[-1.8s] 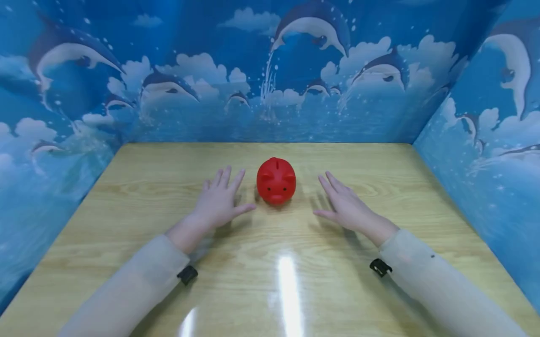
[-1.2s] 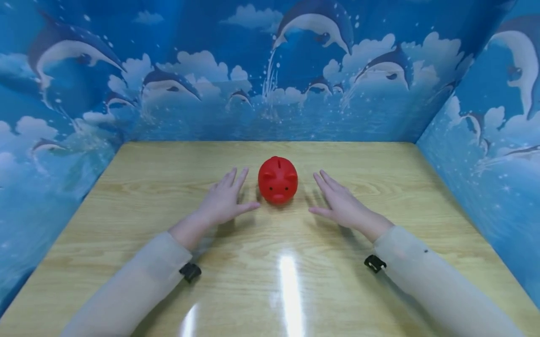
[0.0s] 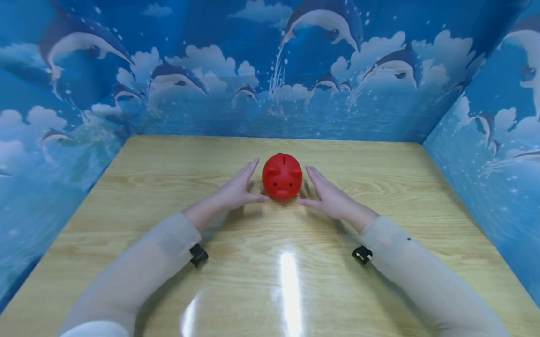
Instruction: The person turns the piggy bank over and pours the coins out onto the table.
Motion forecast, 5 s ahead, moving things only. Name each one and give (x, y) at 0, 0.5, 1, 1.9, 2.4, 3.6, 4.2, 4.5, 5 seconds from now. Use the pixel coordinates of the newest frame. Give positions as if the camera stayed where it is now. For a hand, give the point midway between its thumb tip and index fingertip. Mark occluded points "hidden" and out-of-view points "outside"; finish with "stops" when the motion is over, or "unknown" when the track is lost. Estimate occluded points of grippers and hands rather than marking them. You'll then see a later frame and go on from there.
red piggy bank: (282, 177) (282, 177) (282, 177) (282, 177) (283, 178) (289, 181) stops
left hand: (263, 177) (270, 177) (272, 176) (275, 176) (276, 177) (281, 181) (283, 180) (284, 179) (284, 184)
right hand: (302, 182) (300, 182) (298, 181) (291, 178) (292, 180) (296, 182) stops

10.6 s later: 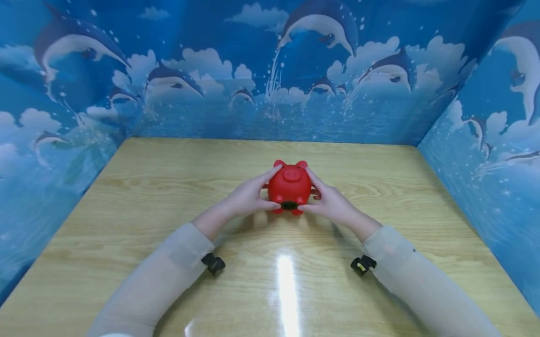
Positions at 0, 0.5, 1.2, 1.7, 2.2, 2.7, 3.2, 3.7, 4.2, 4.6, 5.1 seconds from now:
black round stopper: (289, 205) (289, 204) (292, 202) (294, 200) (292, 197) (292, 197) (295, 195) (294, 193) (292, 191) stops

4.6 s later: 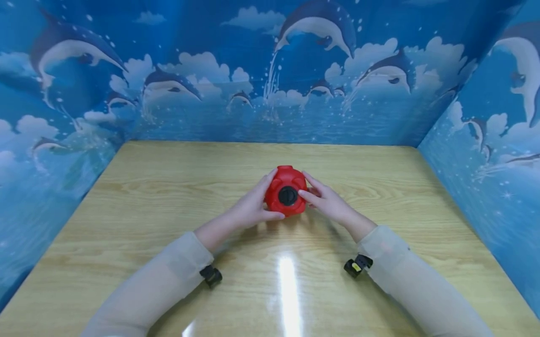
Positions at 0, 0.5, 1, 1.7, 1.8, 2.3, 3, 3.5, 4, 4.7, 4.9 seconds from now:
right hand: (299, 181) (301, 182) (300, 184) (289, 195) stops

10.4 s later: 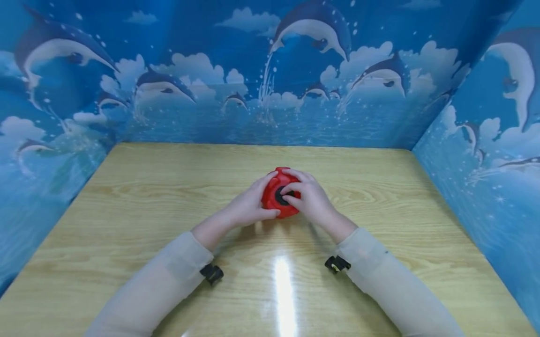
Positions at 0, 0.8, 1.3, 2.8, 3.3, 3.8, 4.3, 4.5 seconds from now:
right hand: (281, 197) (283, 198) (283, 199) (284, 200) (285, 200) (288, 201) stops

